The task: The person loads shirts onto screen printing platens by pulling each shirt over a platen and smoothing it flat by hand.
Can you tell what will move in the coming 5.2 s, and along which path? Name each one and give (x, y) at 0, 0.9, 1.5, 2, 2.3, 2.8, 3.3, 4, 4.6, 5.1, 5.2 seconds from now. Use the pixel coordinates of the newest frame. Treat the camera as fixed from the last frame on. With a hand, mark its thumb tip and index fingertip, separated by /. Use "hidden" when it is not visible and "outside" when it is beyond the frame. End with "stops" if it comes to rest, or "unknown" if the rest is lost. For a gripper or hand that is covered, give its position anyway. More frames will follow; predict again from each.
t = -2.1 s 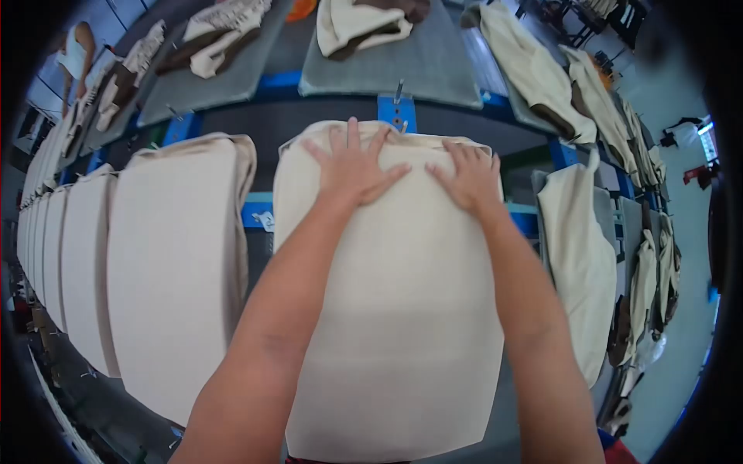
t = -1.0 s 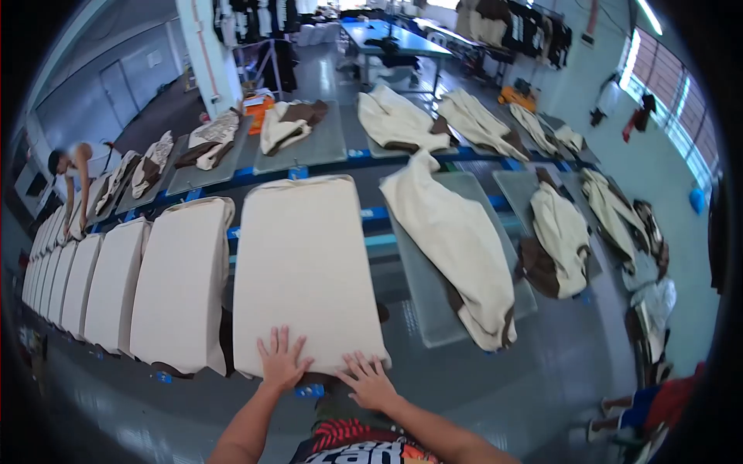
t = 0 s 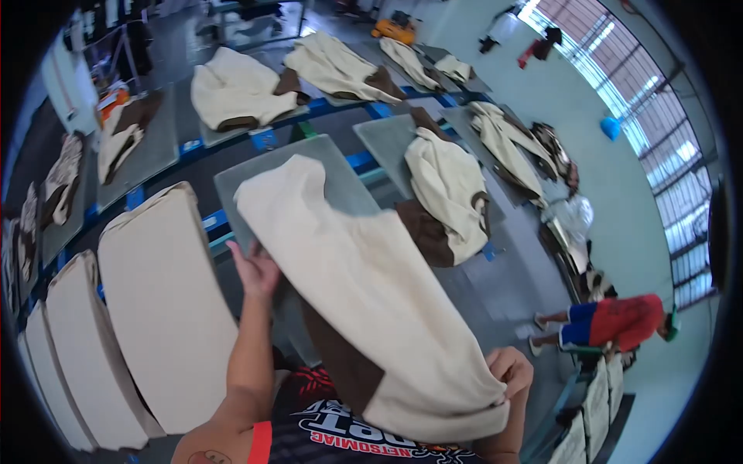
cream sweatshirt with brown trim: (371, 302) (301, 325) (430, 414) outside outside outside outside (407, 440) (426, 416) (434, 421) (435, 426)
cream sweatshirt with brown trim: (445, 195) (440, 180) (427, 181) (427, 181) (427, 181) (429, 190) (437, 179) (449, 174) stops
left hand: (227, 243)/(261, 231) (232, 376)/(214, 341) (534, 442)/(537, 410) unknown
right hand: (490, 389)/(473, 373) (487, 207)/(481, 207) (490, 323)/(477, 282) outside (449, 334)/(445, 315) (429, 266)/(425, 263) (494, 210)/(492, 206) (456, 429)/(447, 428) (544, 402)/(547, 411) (572, 335)/(582, 334) (569, 340)/(579, 337)

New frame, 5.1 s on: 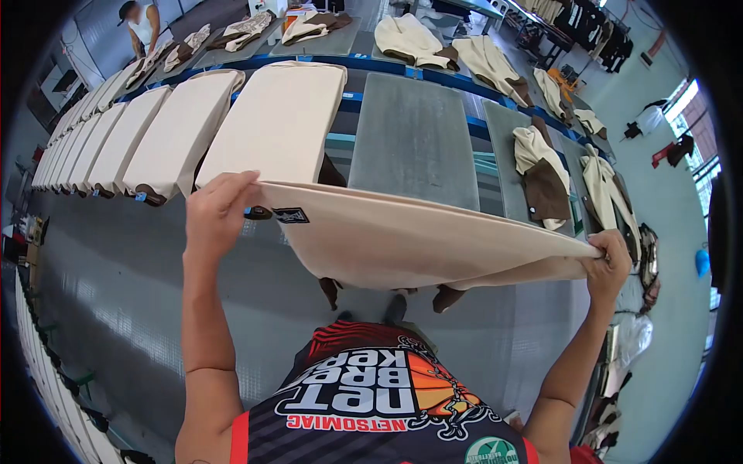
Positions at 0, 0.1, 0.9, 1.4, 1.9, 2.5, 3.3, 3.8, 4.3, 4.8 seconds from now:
cream sweatshirt with brown trim: (412, 238) (413, 233) (406, 258) (405, 278) (413, 222) (412, 135) (409, 139) (415, 145) (412, 152) (413, 152)
left hand: (246, 186)/(253, 178) (237, 178)/(242, 169) (260, 219)/(262, 209) (325, 246)/(322, 243) (331, 192)/(329, 195) (363, 58)/(362, 60) (361, 78)/(362, 82) (341, 202)/(339, 209) (346, 197)/(343, 199) (339, 209)/(337, 210)
right hand: (587, 245)/(598, 241) (583, 251)/(595, 246) (545, 273)/(546, 257) (490, 278)/(493, 275) (490, 219)/(491, 218) (481, 93)/(479, 95) (470, 110)/(466, 111) (482, 228)/(485, 230) (481, 219)/(480, 223) (487, 229)/(486, 234)

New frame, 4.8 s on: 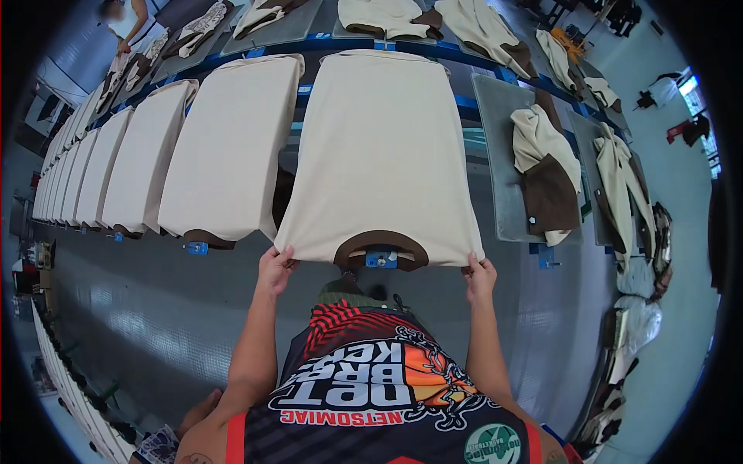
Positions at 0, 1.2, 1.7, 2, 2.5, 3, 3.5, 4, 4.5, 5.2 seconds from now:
cream sweatshirt with brown trim: (380, 157) (373, 160) (383, 161) (385, 161) (379, 140) stops
left hand: (290, 245)/(290, 244) (278, 249)/(274, 240) (281, 250)/(275, 241) (278, 250)/(275, 241) (278, 246)/(276, 239) (381, 204)/(376, 177) (368, 61)/(357, 51) (362, 77)/(359, 64) (370, 222)/(365, 197) (450, 117)/(435, 99)
right hand: (471, 252)/(471, 256) (471, 261)/(481, 250) (471, 262)/(486, 249) (471, 263)/(487, 250) (465, 268)/(470, 258) (395, 193)/(408, 171) (409, 67)/(420, 59) (417, 88)/(425, 77) (420, 224)/(423, 198) (659, 77)/(585, 53)

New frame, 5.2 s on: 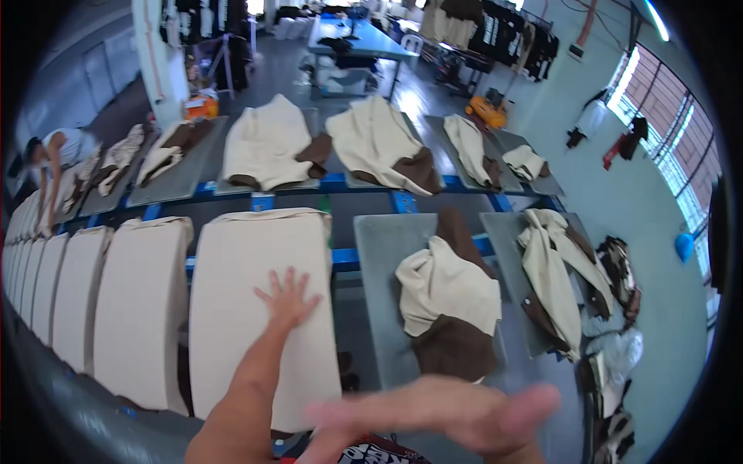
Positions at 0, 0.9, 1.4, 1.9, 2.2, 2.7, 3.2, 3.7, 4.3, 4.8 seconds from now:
cream sweatshirt with brown trim: (449, 299) (449, 299) (449, 299) (449, 299) (449, 299) (452, 304) (543, 389) (552, 416) (526, 462) outside
left hand: (318, 298)/(303, 275) (327, 274)/(315, 259) (357, 347)/(344, 342) (344, 382)/(331, 379) (379, 351)/(367, 349) (438, 273)/(425, 268) (522, 416)/(527, 402) (574, 406)/(578, 393) outside outside
right hand: (558, 383)/(310, 416) (694, 328)/(666, 336) (683, 375)/(679, 371) unknown

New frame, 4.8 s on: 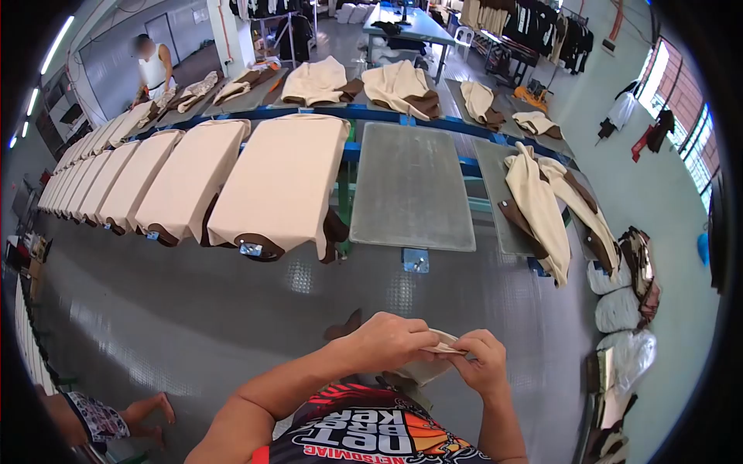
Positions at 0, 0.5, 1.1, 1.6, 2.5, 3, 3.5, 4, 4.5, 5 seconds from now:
cream sweatshirt with brown trim: (424, 357) (375, 334) (340, 318) (394, 316) (409, 260) (412, 202) (405, 187) (406, 184) (410, 189) (411, 196)
left hand: (423, 352)/(429, 345) (315, 353)/(325, 346) (148, 280)/(137, 271) (221, 279)/(211, 277) (329, 228)/(330, 229) (342, 141)/(342, 145) (360, 119)/(365, 119) (356, 130)/(355, 131) (347, 257)/(348, 263) (341, 240)/(340, 244)
right hand: (450, 356)/(454, 345) (435, 332)/(433, 325) (546, 295)/(545, 281) (588, 297)/(592, 292) (484, 247)/(485, 248) (481, 165)/(482, 170) (455, 136)/(453, 138) (459, 146)/(457, 148) (478, 271)/(477, 275) (480, 251)/(482, 257)

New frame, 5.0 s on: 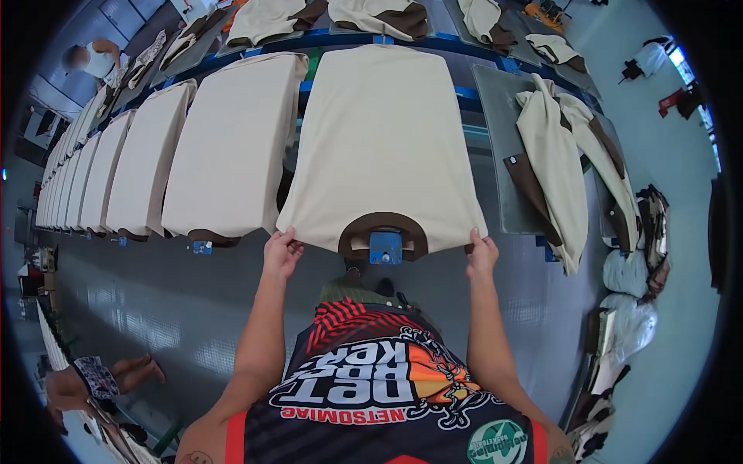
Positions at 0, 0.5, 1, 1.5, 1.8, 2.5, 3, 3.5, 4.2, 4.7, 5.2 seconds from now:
cream sweatshirt with brown trim: (383, 151) (381, 155) (380, 153) (373, 159) (379, 155) (388, 152) (379, 135) (381, 131) (378, 127) (380, 107) (375, 93)
left hand: (291, 227)/(291, 230) (289, 245)/(288, 249) (288, 247)/(280, 235) (280, 242)/(270, 234) (283, 243)/(273, 235) (279, 244)/(271, 235) (291, 210)/(282, 201) (318, 160)/(326, 166) (310, 114)/(308, 118) (332, 50)/(334, 58) (349, 56)/(347, 53)
right hand: (474, 228)/(475, 237) (476, 245)/(476, 252) (473, 248)/(481, 243) (480, 251)/(489, 239) (477, 254)/(492, 239) (477, 254)/(493, 240) (473, 211)/(476, 205) (461, 173)/(446, 183) (450, 125)/(459, 131) (439, 57)/(442, 60) (428, 48)/(432, 42)

